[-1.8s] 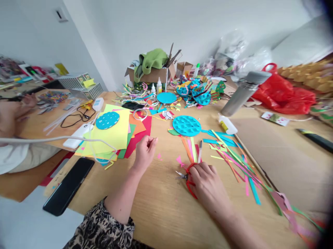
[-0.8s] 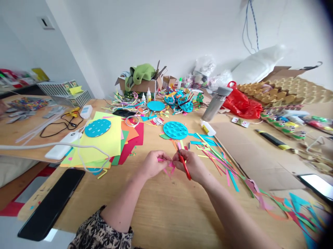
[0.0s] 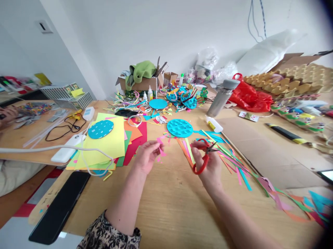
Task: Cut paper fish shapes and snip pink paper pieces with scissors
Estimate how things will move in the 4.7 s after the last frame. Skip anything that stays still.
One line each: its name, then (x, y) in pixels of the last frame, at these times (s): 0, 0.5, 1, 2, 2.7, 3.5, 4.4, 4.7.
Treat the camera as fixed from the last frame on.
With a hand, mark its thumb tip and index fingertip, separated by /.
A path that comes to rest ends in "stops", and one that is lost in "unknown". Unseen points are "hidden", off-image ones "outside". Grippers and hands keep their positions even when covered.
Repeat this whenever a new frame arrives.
red-handled scissors: (204, 154) (184, 171) stops
pink paper piece: (161, 146) (169, 150) (174, 156) (174, 158) stops
left hand: (162, 145)/(160, 144) (168, 148)/(165, 150) (174, 153)/(171, 156) (175, 156)/(173, 158) stops
right hand: (192, 148)/(192, 147) (171, 163)/(178, 178) (173, 161)/(178, 179) (172, 164)/(177, 178) stops

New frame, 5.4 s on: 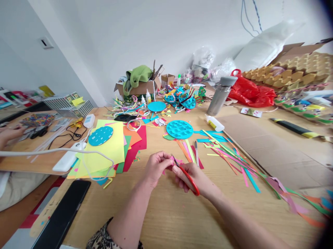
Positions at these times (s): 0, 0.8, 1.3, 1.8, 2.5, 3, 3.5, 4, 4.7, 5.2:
left hand: (175, 161)/(172, 161) (176, 161)/(172, 161) (176, 161)/(173, 162) (175, 161)/(173, 161) (177, 162)/(174, 165) (175, 162)/(171, 164) (173, 160)/(170, 163) (175, 162)/(169, 166) (165, 148)/(167, 152) (177, 160)/(172, 164)

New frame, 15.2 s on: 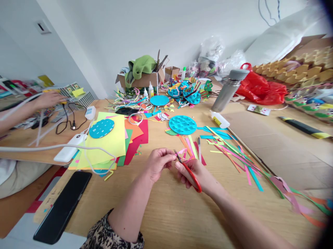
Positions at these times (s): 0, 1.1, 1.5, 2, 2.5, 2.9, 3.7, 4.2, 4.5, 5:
red-handled scissors: (188, 171) (190, 169) (198, 160) (184, 163) (187, 167) (189, 169) stops
pink paper piece: (181, 154) (175, 151) (175, 151) (172, 152) (171, 151) (173, 147) (175, 149) stops
left hand: (178, 157)/(175, 158) (160, 157)/(161, 159) (156, 154)/(159, 155) (165, 153)/(169, 148) (173, 150)/(171, 152) (175, 149)/(174, 151) (179, 152)/(177, 156) stops
right hand: (172, 164)/(181, 179) (173, 161)/(184, 176) (182, 154)/(188, 162) (185, 161)/(185, 164) (179, 161)/(185, 167) (175, 162)/(182, 174) (172, 165)/(183, 175) (172, 165)/(183, 177) stops

